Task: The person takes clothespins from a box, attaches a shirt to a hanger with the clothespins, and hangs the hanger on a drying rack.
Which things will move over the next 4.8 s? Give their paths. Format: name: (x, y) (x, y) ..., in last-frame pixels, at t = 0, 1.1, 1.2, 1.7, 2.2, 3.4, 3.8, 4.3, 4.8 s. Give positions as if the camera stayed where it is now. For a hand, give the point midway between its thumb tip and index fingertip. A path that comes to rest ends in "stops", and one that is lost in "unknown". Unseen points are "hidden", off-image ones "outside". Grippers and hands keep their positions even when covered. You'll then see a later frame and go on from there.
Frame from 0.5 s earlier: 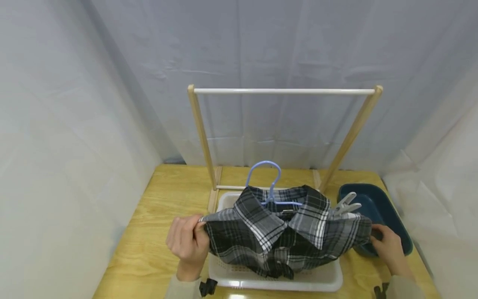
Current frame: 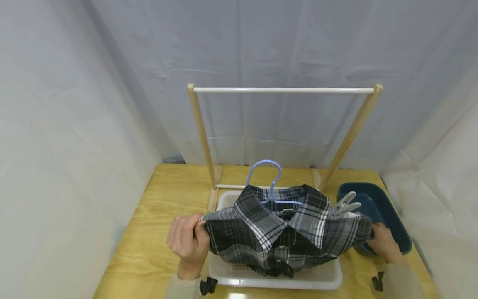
gray clothespin: hidden hidden hidden hidden (371, 218) (365, 252) (341, 256) (305, 254) (275, 232)
right hand: (360, 232) (358, 229) (358, 227) (356, 220) (360, 217) (356, 244) (335, 248) (299, 246) (274, 226)

